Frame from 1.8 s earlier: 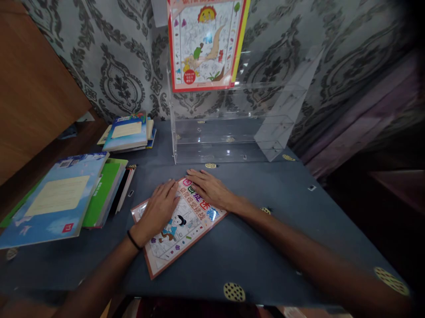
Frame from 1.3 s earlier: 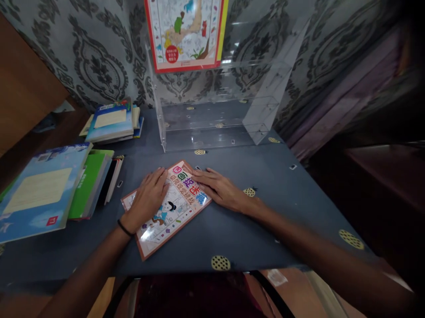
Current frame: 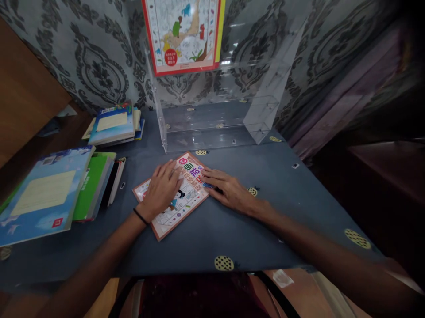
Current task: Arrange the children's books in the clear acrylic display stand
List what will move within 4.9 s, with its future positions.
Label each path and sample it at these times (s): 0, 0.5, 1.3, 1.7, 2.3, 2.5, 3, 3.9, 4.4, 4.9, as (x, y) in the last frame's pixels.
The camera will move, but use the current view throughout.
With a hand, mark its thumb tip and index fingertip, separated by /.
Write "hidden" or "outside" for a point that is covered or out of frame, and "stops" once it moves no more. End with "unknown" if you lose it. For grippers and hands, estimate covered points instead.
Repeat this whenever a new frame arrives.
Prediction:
children's picture book with brown border: (173, 193) (174, 193) (177, 190) (177, 191) (177, 189) (177, 189) (177, 188) (177, 189) (176, 187) (176, 184)
left hand: (181, 179)/(182, 170) (152, 191)/(157, 182) (142, 182)/(150, 180) (143, 182)/(150, 180) (172, 203)/(179, 194) (174, 204)/(179, 196) (198, 208)/(200, 196) (198, 203)/(200, 188) (198, 203)/(201, 188) (186, 197)/(195, 188)
right hand: (205, 189)/(197, 181) (203, 190)/(195, 182) (154, 219)/(143, 218) (167, 239)/(156, 239) (174, 237)/(160, 237) (185, 231)/(171, 228) (216, 195)/(204, 187) (217, 193)/(205, 186) (221, 191)/(212, 188) (225, 182)/(218, 169)

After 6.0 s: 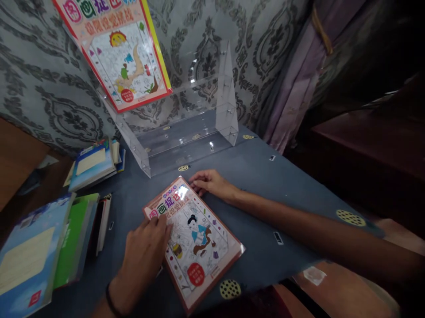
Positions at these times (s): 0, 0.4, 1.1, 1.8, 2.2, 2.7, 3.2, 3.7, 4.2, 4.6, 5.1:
children's picture book with brown border: (189, 237) (190, 237) (188, 237) (187, 231) (186, 231) (186, 247) (147, 223) (177, 221) stops
left hand: (165, 223)/(163, 225) (173, 191)/(178, 179) (176, 195)/(184, 185) (220, 259)/(225, 239) (236, 305)/(236, 251) (206, 297)/(217, 270) unknown
right hand: (189, 184)/(190, 181) (193, 186)/(190, 184) (193, 186)/(191, 184) (193, 186)/(190, 185) (191, 191)/(186, 191) (190, 205)/(182, 199) (190, 190)/(183, 174) (189, 187)/(193, 186) (177, 209)/(171, 212) (175, 206)/(168, 207) (175, 204)/(171, 206)

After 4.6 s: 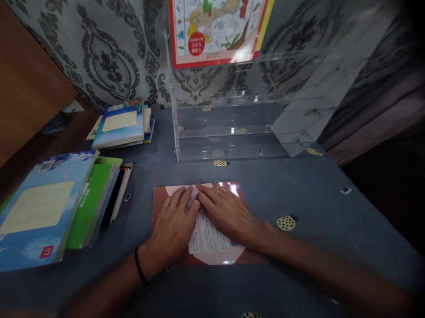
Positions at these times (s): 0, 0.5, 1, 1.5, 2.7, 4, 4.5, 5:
children's picture book with brown border: (205, 223) (204, 222) (202, 223) (204, 224) (201, 222) (204, 204) (198, 194) (196, 180)
left hand: (190, 210)/(198, 202) (190, 210)/(193, 202) (171, 208)/(169, 198) (172, 209)/(168, 197) (227, 259)/(235, 237) (180, 211)/(178, 222) (162, 185)/(160, 203) (154, 161)/(165, 169)
right hand: (203, 203)/(194, 200) (204, 201)/(197, 201) (204, 202)/(189, 197) (229, 200)/(217, 189) (238, 198)/(227, 190) unknown

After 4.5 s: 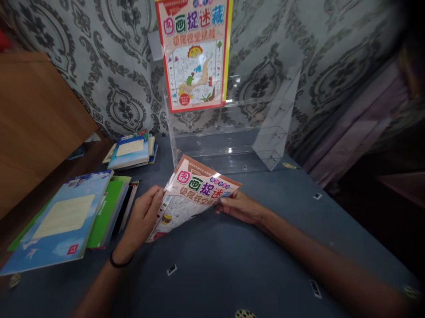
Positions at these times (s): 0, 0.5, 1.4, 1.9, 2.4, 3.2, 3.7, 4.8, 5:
children's picture book with brown border: (191, 199) (189, 189) (189, 207) (195, 236) (192, 236) (190, 213) (192, 215) outside outside
left hand: (164, 190)/(162, 206) (159, 173)/(166, 181) (168, 183)/(172, 181) unknown
right hand: (217, 201)/(205, 192) (207, 208)/(201, 210) (210, 206)/(203, 209) (218, 224)/(206, 222) (229, 225)/(212, 219) (211, 201)/(198, 198) (208, 207)/(198, 202) outside (233, 7)/(240, 12)

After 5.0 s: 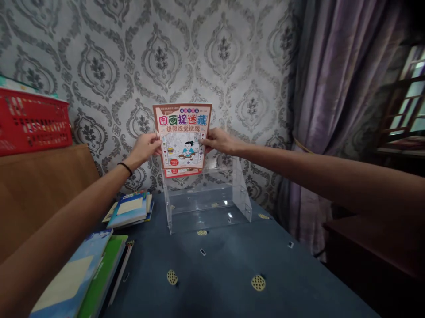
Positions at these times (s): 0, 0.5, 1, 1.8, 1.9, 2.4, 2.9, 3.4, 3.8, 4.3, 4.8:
children's picture book with brown border: (183, 138) (182, 156) (182, 165) (182, 168) stops
left hand: (160, 142)/(161, 144) (166, 162)/(166, 163) (165, 167)/(164, 167) (165, 160)/(162, 162) (165, 159)/(162, 162) (165, 161)/(161, 163) (167, 158)/(160, 161) (159, 145)/(160, 153) (153, 150)/(159, 154) (159, 157)/(163, 158) (161, 157)/(163, 162)
right hand: (194, 142)/(197, 143) (194, 159)/(195, 161) (194, 165)/(192, 163) (201, 165)/(199, 165) (201, 165)/(199, 166) (208, 160)/(205, 162) (210, 157)/(206, 158) (205, 151)/(201, 153) (205, 154)/(202, 156) (199, 172)/(201, 174) (198, 173)/(200, 174)

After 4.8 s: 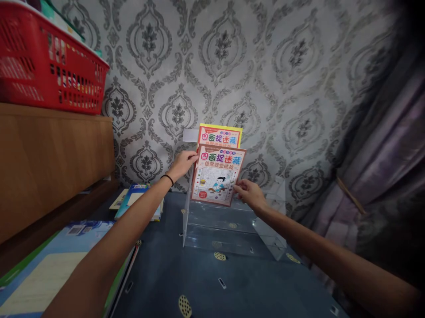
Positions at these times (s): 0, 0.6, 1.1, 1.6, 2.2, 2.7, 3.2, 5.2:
children's picture book with brown border: (217, 177) (218, 176) (216, 176) (218, 176) (219, 175) (220, 175) (221, 175) (223, 184)
left hand: (197, 157)/(197, 162) (199, 159)/(193, 165) (197, 158)/(193, 165) (197, 159)/(193, 165) (197, 160)/(192, 164) (199, 163)/(195, 165) (197, 163)/(194, 165) outside/(179, 306)
right hand: (233, 186)/(234, 188) (233, 187)/(236, 189) (231, 186)/(234, 188) (232, 186)/(233, 187) (233, 186)/(233, 186) (234, 185)/(234, 185) (235, 183)/(234, 183) (173, 316)/outside

